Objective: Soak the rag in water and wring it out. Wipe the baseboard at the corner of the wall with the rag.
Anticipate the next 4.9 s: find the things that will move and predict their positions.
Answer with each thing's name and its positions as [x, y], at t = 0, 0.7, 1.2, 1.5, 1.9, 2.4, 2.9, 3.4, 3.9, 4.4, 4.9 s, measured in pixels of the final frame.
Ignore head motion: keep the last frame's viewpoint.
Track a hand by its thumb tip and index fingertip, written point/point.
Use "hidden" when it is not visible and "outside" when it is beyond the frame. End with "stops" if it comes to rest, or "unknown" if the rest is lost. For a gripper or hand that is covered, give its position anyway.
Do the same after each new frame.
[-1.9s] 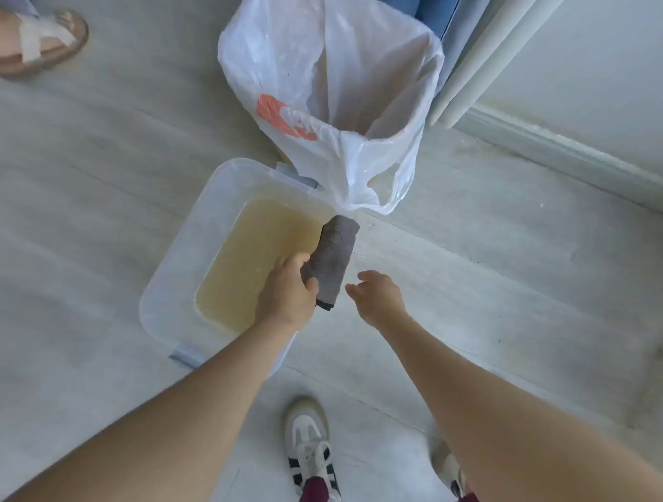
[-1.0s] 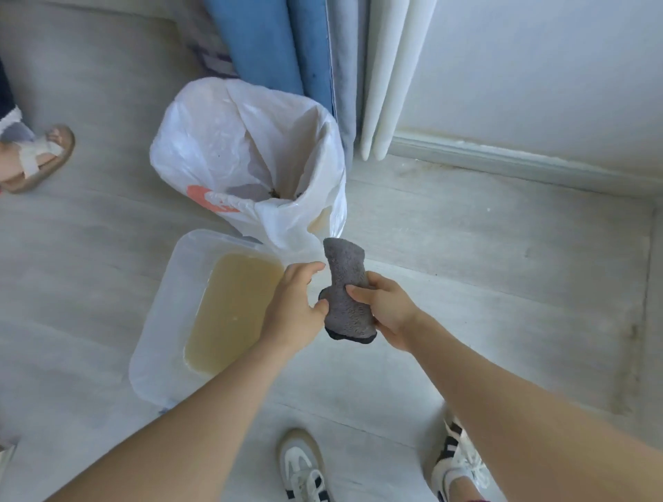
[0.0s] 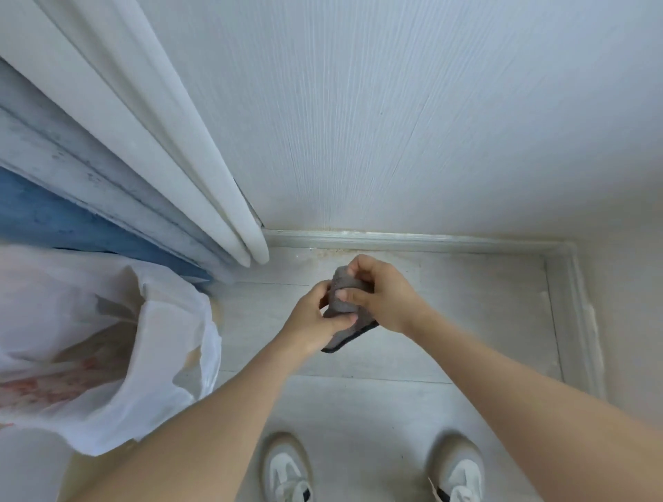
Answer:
gray rag with black trim: [348, 308] [357, 275] [351, 262] [322, 255] [289, 239] [322, 240] [317, 242] [313, 243] [325, 245] [330, 242] [348, 245]
left hand: [356, 316]/[351, 288] [347, 254]/[357, 256] [300, 249]/[302, 245] [261, 247]/[259, 232] [255, 244]/[257, 229] [273, 248]/[278, 232] [272, 254]/[276, 234] [271, 247]/[274, 228] [271, 249]/[273, 227] [296, 258]/[301, 235] [298, 248]/[303, 223]
right hand: [337, 295]/[348, 284] [347, 275]/[352, 242] [346, 260]/[344, 235] [321, 268]/[319, 247] [286, 242]/[282, 233] [327, 244]/[318, 230] [322, 246]/[316, 235] [319, 248]/[312, 236] [327, 243]/[327, 236] [335, 248]/[332, 239] [358, 248]/[353, 239]

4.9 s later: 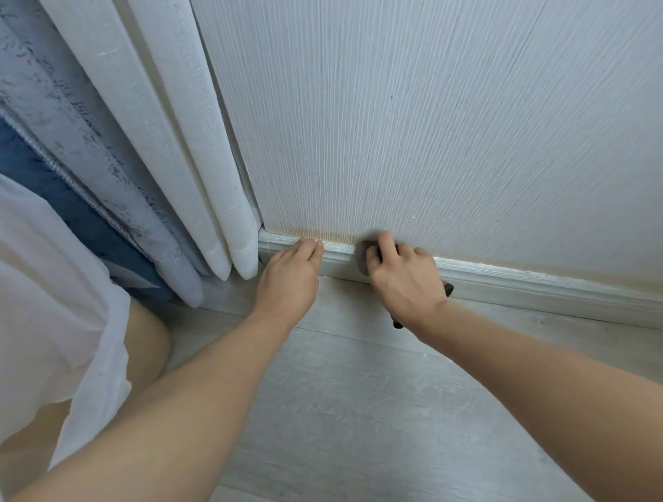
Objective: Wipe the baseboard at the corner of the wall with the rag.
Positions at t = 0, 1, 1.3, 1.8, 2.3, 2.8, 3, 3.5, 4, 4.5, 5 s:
gray rag with black trim: [383, 271] [411, 279] [410, 279] [440, 285] [445, 287] [432, 284] [432, 284] [484, 294] [482, 294] [450, 290] [473, 292]
left hand: [307, 265]/[319, 229] [324, 273]/[335, 233] [342, 295]/[363, 258] [342, 295]/[362, 258] [350, 279]/[369, 243] [362, 283]/[375, 246] [378, 303]/[395, 264] [387, 282]/[405, 244] [387, 282]/[406, 242] [387, 285]/[405, 244] [395, 305]/[416, 265]
right hand: [399, 277]/[392, 262] [428, 290]/[418, 269] [424, 281]/[417, 267] [456, 299]/[444, 266] [462, 310]/[454, 277] [448, 312]/[447, 292] [444, 313]/[444, 290] [491, 291]/[481, 260] [492, 293]/[482, 268] [462, 313]/[462, 296] [484, 285]/[477, 274]

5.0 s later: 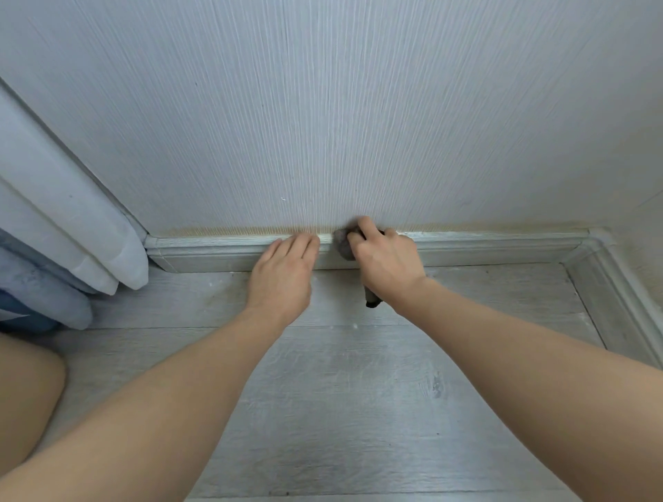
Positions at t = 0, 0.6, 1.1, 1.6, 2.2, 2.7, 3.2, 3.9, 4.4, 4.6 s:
gray rag with black trim: [362, 260] [400, 261] [410, 260] [443, 262] [441, 261] [451, 263] [435, 263] [473, 264] [461, 268] [454, 269]
left hand: [294, 286]/[308, 244] [304, 269]/[316, 226] [338, 269]/[353, 229] [340, 272]/[362, 232] [346, 265]/[366, 223] [346, 266]/[365, 225] [352, 263]/[372, 223] [404, 269]/[418, 228] [415, 274]/[430, 239] [406, 288]/[419, 260]
right hand: [369, 251]/[364, 243] [408, 251]/[401, 242] [418, 250]/[412, 240] [455, 255]/[446, 242] [450, 252]/[447, 241] [455, 246]/[457, 239] [447, 265]/[446, 253] [478, 275]/[480, 264] [459, 262]/[457, 254] [450, 264]/[446, 251]

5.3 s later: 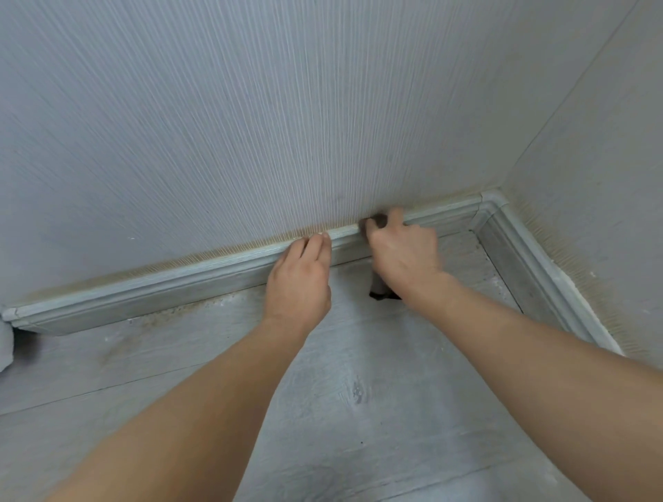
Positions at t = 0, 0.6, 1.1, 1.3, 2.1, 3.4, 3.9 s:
gray rag with black trim: [384, 259] [390, 258] [409, 251] [386, 260] [425, 248] [439, 238] [492, 217]
left hand: [316, 289]/[320, 240] [343, 264]/[363, 216] [356, 267]/[364, 217] [353, 269]/[360, 231] [379, 253]/[400, 201] [386, 265]/[402, 201] [387, 263]/[404, 201]
right hand: [388, 234]/[383, 221] [395, 258]/[394, 259] [419, 236]/[417, 233] [385, 224]/[382, 218] [442, 225]/[432, 221] [441, 211]/[435, 207] [504, 197]/[498, 186]

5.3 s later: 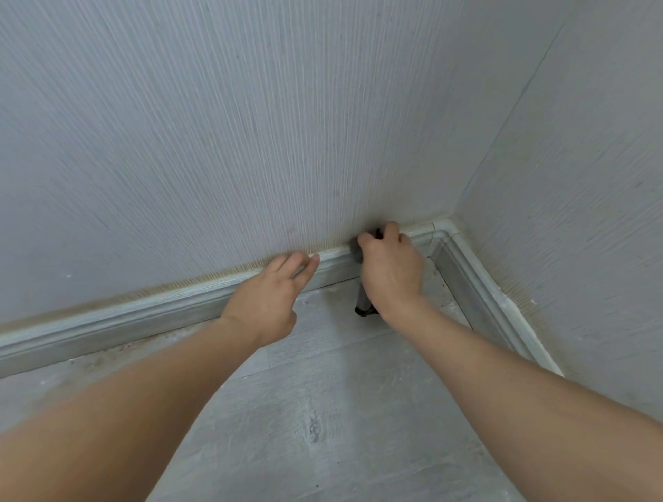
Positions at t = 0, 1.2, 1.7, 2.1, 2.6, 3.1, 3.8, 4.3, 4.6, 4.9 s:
gray rag with black trim: [370, 271] [426, 260] [400, 299] [405, 261] [396, 272] [366, 285] [360, 286] [303, 309] [299, 309] [347, 292]
left hand: [293, 302]/[320, 244] [328, 292]/[343, 240] [322, 296]/[349, 244] [329, 295]/[355, 239] [333, 295]/[357, 236] [324, 290]/[355, 238] [241, 312]/[277, 263] [216, 323]/[254, 267] [217, 335]/[252, 278] [217, 319]/[238, 264]
right hand: [377, 251]/[373, 243] [443, 238]/[435, 234] [417, 265]/[411, 259] [443, 249]/[438, 241] [429, 251]/[426, 241] [394, 263]/[393, 252] [389, 265]/[384, 258] [321, 279]/[318, 274] [322, 280]/[317, 276] [373, 269]/[370, 262]

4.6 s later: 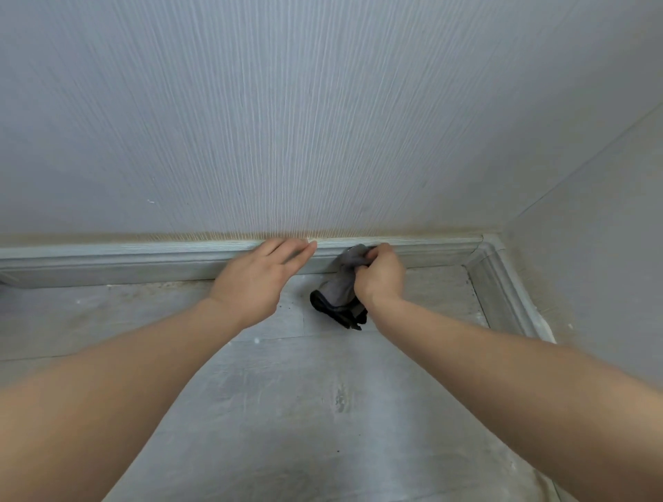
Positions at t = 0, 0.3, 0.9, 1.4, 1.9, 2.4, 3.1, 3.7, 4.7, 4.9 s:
gray rag with black trim: [341, 288] [386, 281] [356, 285] [294, 293] [243, 296] [229, 297] [198, 295] [157, 270] [126, 270] [132, 270]
left hand: [261, 294]/[306, 247] [267, 279]/[301, 231] [214, 292]/[251, 237] [199, 292]/[231, 234] [167, 296]/[196, 234] [119, 302]/[139, 235] [99, 304]/[112, 234] [35, 326]/[14, 260] [8, 363]/outside [10, 363]/outside
right hand: [369, 265]/[366, 260] [417, 266]/[414, 258] [380, 266]/[377, 262] [316, 267]/[313, 260] [266, 269]/[263, 262] [254, 269]/[247, 264] [203, 270]/[199, 266] [116, 268]/[133, 278] [87, 277]/[103, 277] [93, 283]/[108, 281]

